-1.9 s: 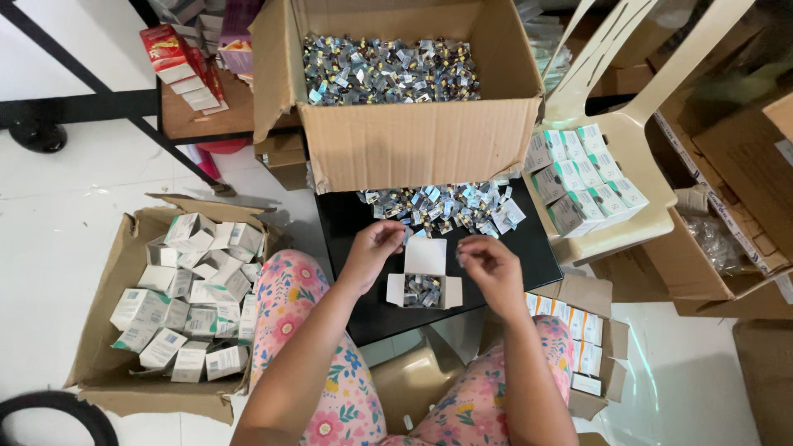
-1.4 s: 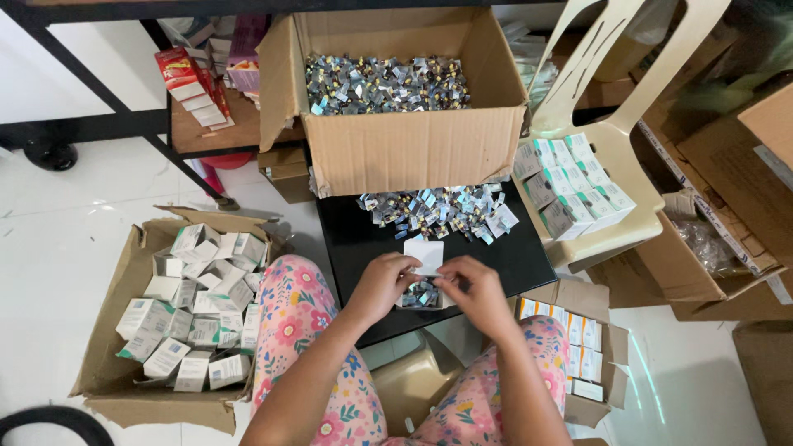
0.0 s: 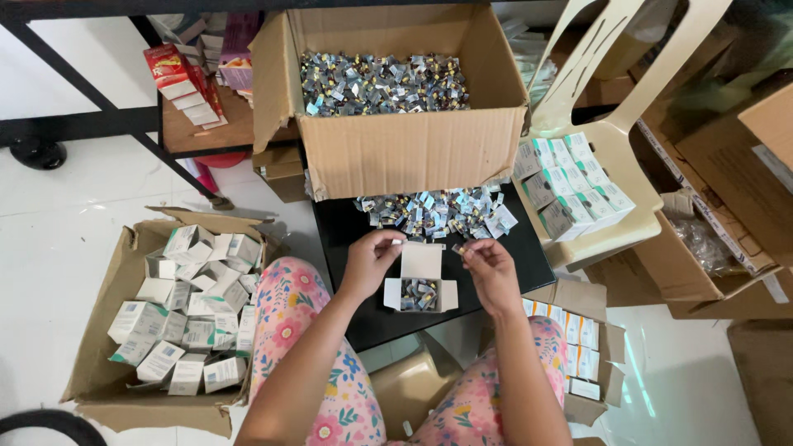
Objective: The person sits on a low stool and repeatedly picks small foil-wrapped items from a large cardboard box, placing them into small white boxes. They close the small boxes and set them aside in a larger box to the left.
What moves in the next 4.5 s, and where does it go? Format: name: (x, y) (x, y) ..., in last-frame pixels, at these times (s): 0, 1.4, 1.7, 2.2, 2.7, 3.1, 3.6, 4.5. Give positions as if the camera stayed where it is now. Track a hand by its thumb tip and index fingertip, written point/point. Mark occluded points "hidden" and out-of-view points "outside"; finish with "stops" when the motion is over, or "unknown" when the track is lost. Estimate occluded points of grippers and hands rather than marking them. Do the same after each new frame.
small foil-wrapped item: (396, 242) (425, 282) hidden hidden hidden hidden hidden hidden
small foil-wrapped item: (458, 249) (440, 275) hidden hidden hidden hidden hidden hidden
small foil-wrapped item: hidden hidden hidden hidden (389, 227) (405, 251) (420, 276) (429, 286)
small foil-wrapped item: hidden hidden hidden (441, 237) (438, 262) (423, 284) hidden hidden
left hand: (401, 247)/(402, 238) (417, 293)/(425, 280) (406, 248)/(412, 240) (400, 245)/(409, 233) (391, 226)/(394, 220) (395, 254)/(400, 245) (411, 277)/(416, 272) (417, 295)/(419, 289)
right hand: (469, 254)/(473, 249) (442, 278)/(444, 262) (466, 259)/(466, 249) (444, 254)/(437, 242) (437, 269)/(435, 260) (426, 290)/(428, 271) (436, 279)/(437, 275) (437, 284)/(440, 274)

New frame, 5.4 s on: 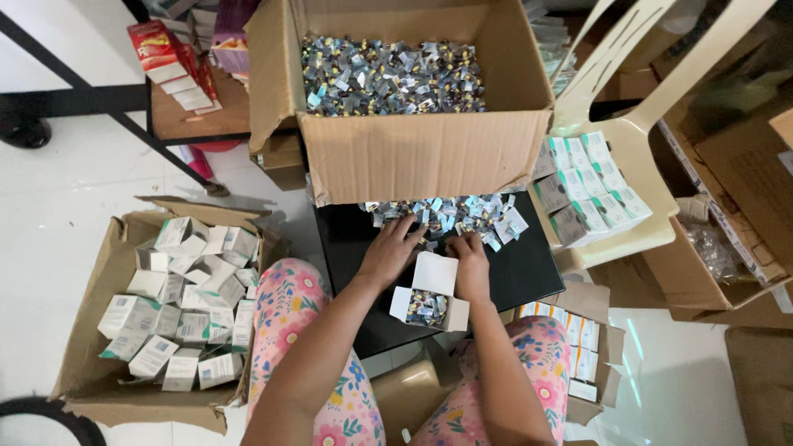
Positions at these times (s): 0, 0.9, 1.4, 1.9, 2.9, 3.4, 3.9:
small white and green carton: (429, 305) (429, 305) (429, 305) (430, 307) (438, 285) stops
small foil-wrapped item: hidden (388, 234) (437, 299) hidden hidden hidden hidden
small foil-wrapped item: (460, 233) (447, 299) hidden hidden hidden hidden hidden
left hand: (412, 248)/(425, 228) (394, 235)/(393, 230) (429, 302)/(431, 295) (420, 291)/(420, 283) (421, 240)/(424, 229) (408, 270)/(413, 250) (421, 278)/(418, 266)
right hand: (448, 250)/(449, 240) (454, 309)/(450, 301) (443, 309)/(443, 292) (466, 301)/(470, 290) (460, 281)/(467, 278) (480, 268)/(474, 269) (452, 281)/(447, 269)

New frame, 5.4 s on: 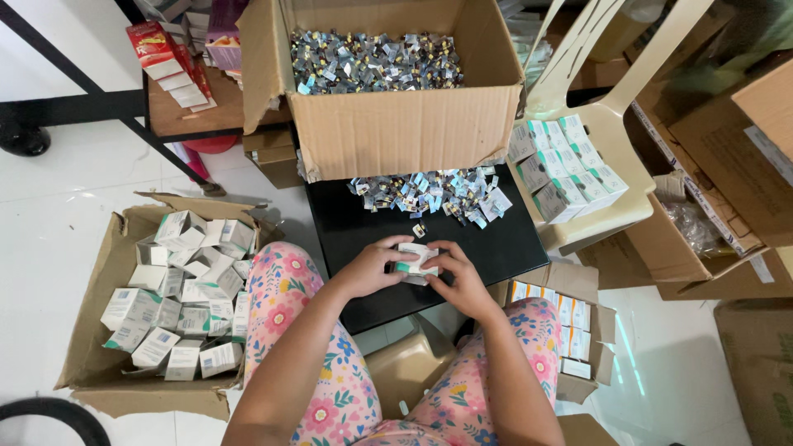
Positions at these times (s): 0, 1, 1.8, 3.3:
small white and green carton: (416, 264) (556, 192) (504, 223) (504, 223)
left hand: (402, 277)/(417, 258) (411, 253)/(409, 225) (402, 229)/(396, 208) (184, 321)/(165, 308)
right hand: (429, 280)/(424, 268) (541, 209)/(563, 198) (393, 240)/(406, 213) (197, 302)/(184, 276)

